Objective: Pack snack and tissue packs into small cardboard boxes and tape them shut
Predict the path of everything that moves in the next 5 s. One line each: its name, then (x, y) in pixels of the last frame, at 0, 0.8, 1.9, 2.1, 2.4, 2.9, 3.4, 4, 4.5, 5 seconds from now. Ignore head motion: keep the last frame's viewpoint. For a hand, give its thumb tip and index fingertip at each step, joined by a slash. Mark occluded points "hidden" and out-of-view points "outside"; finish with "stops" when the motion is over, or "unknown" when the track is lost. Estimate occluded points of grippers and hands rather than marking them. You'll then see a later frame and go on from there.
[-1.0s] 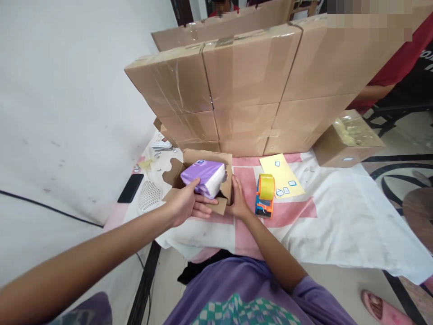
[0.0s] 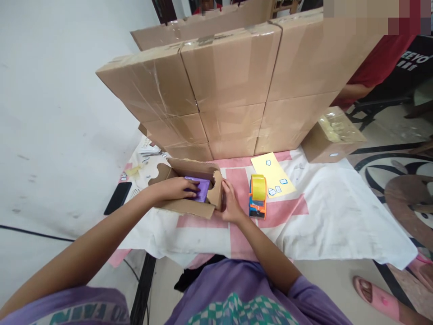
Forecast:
small cardboard box: (191, 188) (202, 187) stops
orange and blue tape dispenser with yellow roll: (258, 195) (258, 195) (257, 201) (254, 206) (255, 207) (268, 204) (288, 239) (258, 205) (260, 202) (260, 202)
strip of clear tape: hidden hidden hidden hidden hidden (253, 232) (209, 224) (183, 221) (199, 224) (208, 182)
left hand: (197, 195)/(201, 195) (181, 198)/(173, 184) (208, 200)/(205, 177) (217, 203)/(212, 180) (247, 223)/(239, 211) (252, 233)/(249, 245) (212, 231)/(213, 232) (183, 223)/(162, 205) (200, 223)/(185, 205) (209, 202)/(205, 181)
right hand: (212, 211)/(222, 182) (231, 176)/(228, 158) (256, 195)/(254, 192) (260, 194)/(252, 193) (270, 195)/(259, 202) (286, 197)/(273, 203) (321, 220)/(288, 217) (264, 199)/(270, 196) (200, 215)/(202, 219) (211, 180)/(213, 184)

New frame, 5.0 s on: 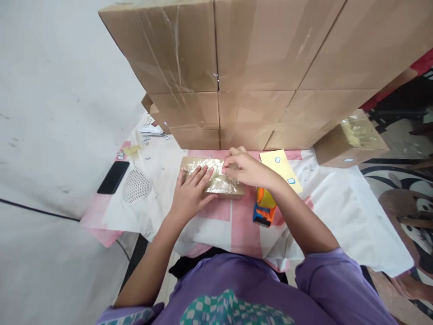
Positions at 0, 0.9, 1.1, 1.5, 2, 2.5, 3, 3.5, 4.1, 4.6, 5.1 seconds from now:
small cardboard box: (212, 177) (209, 177) (209, 177) (202, 178) stops
small blue-bordered label: (277, 160) (277, 160) (280, 160) (261, 188) (233, 186) (230, 185) (231, 187) (229, 186) (231, 188) (245, 188) (274, 168)
left hand: (215, 193)/(213, 170) (214, 193)/(223, 179) (213, 194)/(223, 179) (192, 194)/(199, 180) (190, 194)/(194, 180) (188, 194)/(191, 180) (190, 194)/(195, 180) (188, 194)/(192, 179) (187, 194)/(193, 179) (181, 193)/(184, 177) (185, 193)/(188, 178)
right hand: (222, 170)/(224, 175) (280, 161)/(275, 159) (280, 160)/(277, 160) (266, 182)/(265, 184) (237, 183)/(233, 187) (230, 188)/(228, 184) (230, 189)/(231, 187) (229, 188)/(228, 185) (232, 185)/(232, 188) (252, 183)/(252, 184) (278, 167)/(274, 166)

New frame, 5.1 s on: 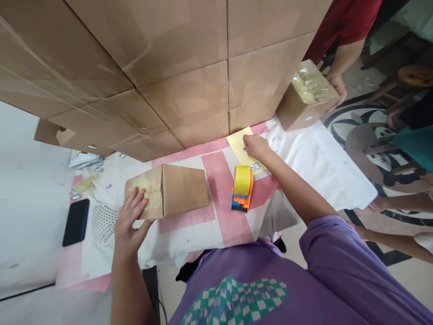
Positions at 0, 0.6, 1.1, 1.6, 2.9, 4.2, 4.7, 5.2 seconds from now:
small cardboard box: (166, 191) (156, 196) (172, 191) (353, 157) (298, 140) stops
small cardboard box: (71, 138) (71, 138) (71, 138) (71, 138) (48, 135) (129, 220) (150, 209) (163, 202)
white snack pack: (85, 160) (85, 160) (85, 160) (85, 160) (85, 160) (85, 160) (80, 154) (6, 169)
left hand: (154, 214)/(146, 200) (148, 221)/(138, 209) (146, 222)/(121, 209) (157, 217)/(151, 204) (68, 111)/(66, 106) (91, 237)/(112, 215) (56, 151)/(67, 153) outside
right hand: (248, 146)/(244, 146) (175, 224)/(144, 179) (207, 222)/(207, 162) (331, 178)/(410, 163) (285, 196)/(292, 191) (184, 217)/(192, 176) unknown

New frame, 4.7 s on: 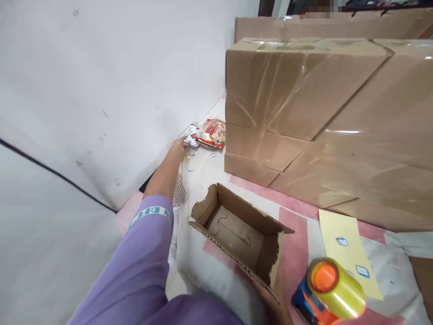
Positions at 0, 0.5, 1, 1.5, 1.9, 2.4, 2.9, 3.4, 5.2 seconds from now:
orange and blue tape dispenser with yellow roll: (328, 292) (328, 292) (328, 292) (328, 292) (328, 292) (328, 292) (328, 292) (328, 292) outside
small cardboard box: (234, 239) (234, 232) (239, 240) (232, 234) (228, 237) (242, 247) (241, 249) (238, 243) (232, 240)
white snack pack: (189, 136) (167, 129) (244, 236) (245, 237) (240, 240) (232, 242) hidden hidden hidden
left hand: (185, 130)/(187, 133) (159, 127)/(152, 129) (220, 235)/(220, 238) (238, 250)/(239, 237) (226, 238)/(231, 232) (159, 241)/(196, 212) (203, 219)/(205, 201) (235, 251)/(240, 233) outside

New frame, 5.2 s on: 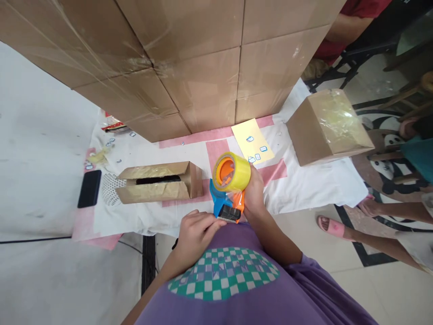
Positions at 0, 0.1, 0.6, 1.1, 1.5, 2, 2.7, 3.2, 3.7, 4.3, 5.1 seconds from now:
orange and blue tape dispenser with yellow roll: (230, 184) (231, 182) (233, 171) stops
strip of clear tape: (222, 221) (215, 212) (198, 210) (189, 210) (180, 214) (155, 195) (167, 177) (168, 178) hidden hidden hidden
left hand: (220, 218)/(219, 226) (212, 216)/(212, 222) (193, 210)/(194, 206) (181, 212)/(185, 205) (169, 211)/(178, 209) (131, 194)/(134, 190) (162, 175)/(166, 175) (166, 175)/(160, 168) (168, 199)/(172, 185) stops

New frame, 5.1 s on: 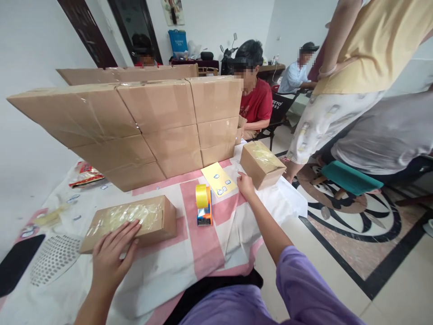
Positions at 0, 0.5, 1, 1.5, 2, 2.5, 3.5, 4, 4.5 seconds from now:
small blue-bordered label: hidden (235, 165) (187, 213) (178, 239) (164, 250) (167, 249) (174, 214) stops
left hand: (136, 239)/(142, 223) (137, 237)/(141, 224) (169, 231)/(171, 217) (174, 243)/(175, 246) (161, 252)/(161, 247) (162, 253)/(164, 249) (83, 224)/(73, 223) (101, 218)/(92, 220) (105, 220)/(93, 218)
right hand: (240, 178)/(238, 174) (234, 166)/(233, 165) (193, 215)/(189, 199) (180, 237)/(185, 237) (167, 250)/(163, 254) (171, 251)/(167, 258) (178, 216)/(172, 213) (174, 237)/(175, 209) (174, 238)/(173, 211)

